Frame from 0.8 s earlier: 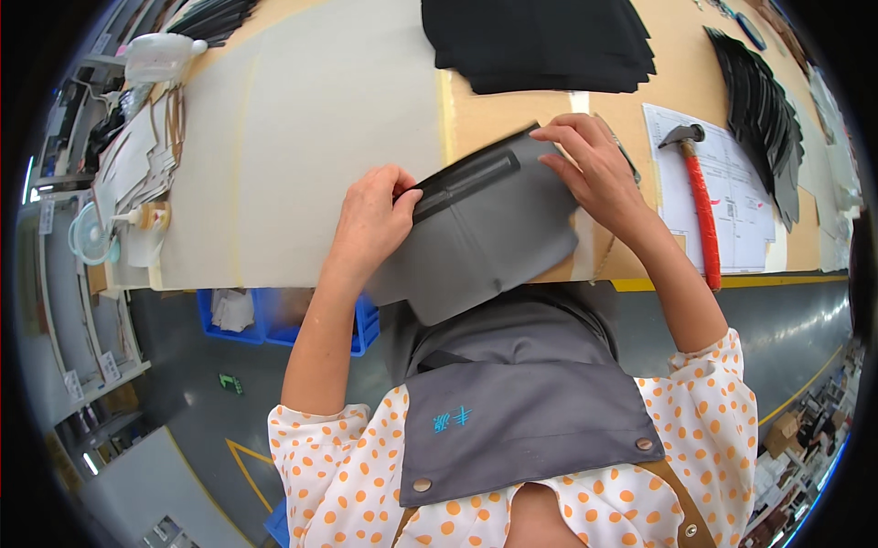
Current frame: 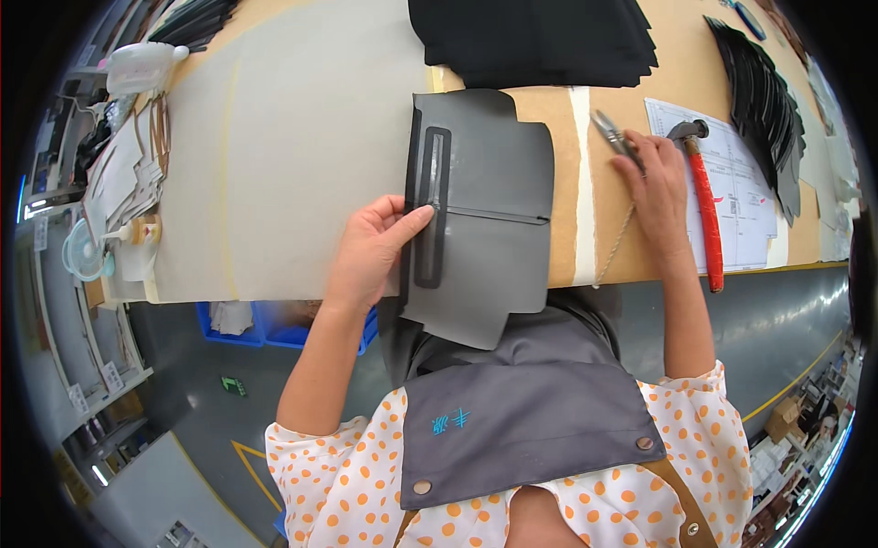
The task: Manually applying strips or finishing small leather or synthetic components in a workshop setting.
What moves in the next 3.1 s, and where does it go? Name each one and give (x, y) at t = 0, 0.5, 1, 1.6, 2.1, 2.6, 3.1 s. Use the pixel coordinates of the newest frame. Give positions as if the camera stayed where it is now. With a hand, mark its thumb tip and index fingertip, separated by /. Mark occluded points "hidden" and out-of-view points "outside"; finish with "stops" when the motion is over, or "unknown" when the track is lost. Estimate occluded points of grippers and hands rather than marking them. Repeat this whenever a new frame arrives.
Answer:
metal thread snips: (617, 140) (505, 174) (490, 177) (486, 224) (477, 226) (474, 230) (518, 179)
left hand: (430, 206)/(429, 206) (440, 217)/(440, 211) (420, 234)/(426, 234) (425, 231)/(430, 230) (427, 233)/(430, 231) (435, 238)/(436, 235) (432, 218)/(431, 215)
right hand: (621, 159)/(630, 131) (496, 191)/(486, 188) (483, 197)/(479, 195) (492, 243)/(487, 208) (490, 244)/(487, 213) (492, 247)/(488, 221) (494, 190)/(504, 194)

